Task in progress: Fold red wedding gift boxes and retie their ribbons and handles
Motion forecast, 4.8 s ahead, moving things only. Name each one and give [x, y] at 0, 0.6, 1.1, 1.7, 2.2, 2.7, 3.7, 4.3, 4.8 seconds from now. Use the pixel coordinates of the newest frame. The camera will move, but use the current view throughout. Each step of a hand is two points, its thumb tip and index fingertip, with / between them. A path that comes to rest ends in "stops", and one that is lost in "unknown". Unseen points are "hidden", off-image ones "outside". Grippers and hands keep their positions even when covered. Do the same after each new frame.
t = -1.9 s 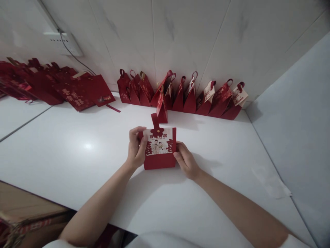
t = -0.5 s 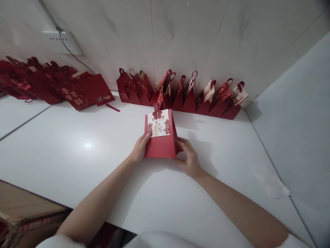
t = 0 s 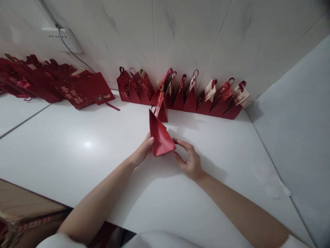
red gift box with white picture card and window: [160, 136] [144, 131] [163, 143] [164, 144] [167, 146] [166, 146] [164, 135] [167, 137] [164, 138]
left hand: [152, 136]/[163, 134] [130, 127]/[153, 124] [147, 137]/[168, 136] [149, 137]/[171, 138] [153, 140]/[171, 140] unknown
right hand: [176, 154]/[178, 142] [177, 149]/[178, 139] [170, 158]/[170, 152] [168, 160]/[166, 152] [168, 159]/[166, 153] [167, 162]/[180, 145] [169, 158]/[164, 157] [176, 147]/[179, 130] [168, 161]/[176, 133]

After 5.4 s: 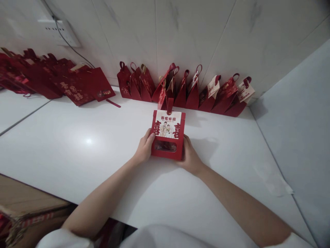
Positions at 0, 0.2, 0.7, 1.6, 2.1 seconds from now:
red gift box with white picture card and window: [168, 135] [167, 135] [167, 135] [165, 144] [172, 136]
right hand: [171, 157]/[175, 133] [169, 160]/[173, 134] [171, 157]/[172, 135] [169, 170]/[172, 148] [171, 163]/[181, 140]

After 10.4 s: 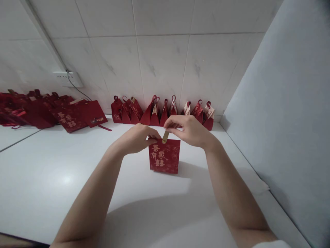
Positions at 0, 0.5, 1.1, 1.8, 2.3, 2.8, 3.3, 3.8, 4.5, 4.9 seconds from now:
red gift box with gold lettering and gold handle: [164, 156] [161, 147] [161, 156] [161, 157] [160, 157] [161, 157] [162, 132] [162, 133] stops
left hand: [156, 142]/[161, 143] [151, 141]/[158, 141] [154, 147]/[154, 149] [156, 150]/[151, 152] [156, 150]/[151, 152] [155, 147]/[150, 149] [156, 133]/[155, 133] [154, 135]/[153, 139] [156, 137]/[157, 133] [150, 135]/[150, 142]
right hand: [169, 129]/[165, 131] [170, 130]/[166, 133] [174, 148]/[175, 151] [175, 148]/[179, 150] [161, 152]/[169, 152] [169, 147]/[174, 151] [167, 131]/[169, 130] [169, 135]/[167, 135] [165, 138]/[166, 132] [171, 135]/[166, 140]

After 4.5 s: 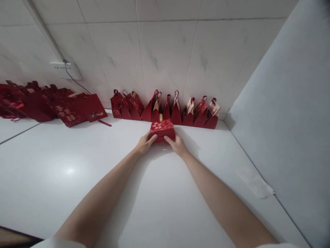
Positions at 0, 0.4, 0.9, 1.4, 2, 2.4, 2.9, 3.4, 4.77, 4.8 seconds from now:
red gift box with gold lettering and gold handle: [162, 130] [161, 132] [160, 133] [159, 135] [159, 134] [158, 136] [159, 136] [159, 137] stops
left hand: [157, 135]/[157, 130] [150, 132]/[150, 139] [153, 133]/[153, 135] [152, 132]/[149, 139] [154, 135]/[150, 120] [155, 134]/[154, 124] [158, 136]/[157, 125] [157, 134]/[157, 127] [151, 131]/[156, 132] [151, 131]/[156, 132]
right hand: [165, 135]/[167, 129] [172, 133]/[167, 138] [169, 134]/[168, 132] [164, 142]/[166, 125] [160, 141]/[166, 130] [157, 142]/[163, 129] [158, 142]/[162, 129] [159, 143]/[161, 131] [157, 145]/[157, 133] [156, 146]/[156, 134]

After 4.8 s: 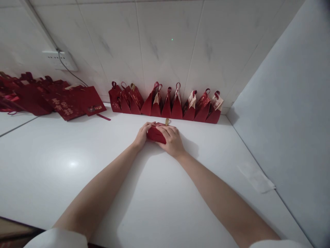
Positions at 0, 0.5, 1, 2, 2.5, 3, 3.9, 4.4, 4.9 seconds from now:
red gift box with gold lettering and gold handle: [157, 133] [161, 129] [163, 130] [163, 130] [163, 132] [162, 129] stops
left hand: [151, 126]/[155, 126] [154, 137]/[155, 121] [155, 126]/[161, 127] [151, 122]/[159, 130] [165, 137]/[165, 122] [156, 127]/[164, 122] stops
right hand: [156, 140]/[156, 128] [169, 127]/[168, 125] [176, 126]/[168, 125] [177, 127]/[168, 127] [167, 130]/[168, 119] [164, 131]/[166, 118] stops

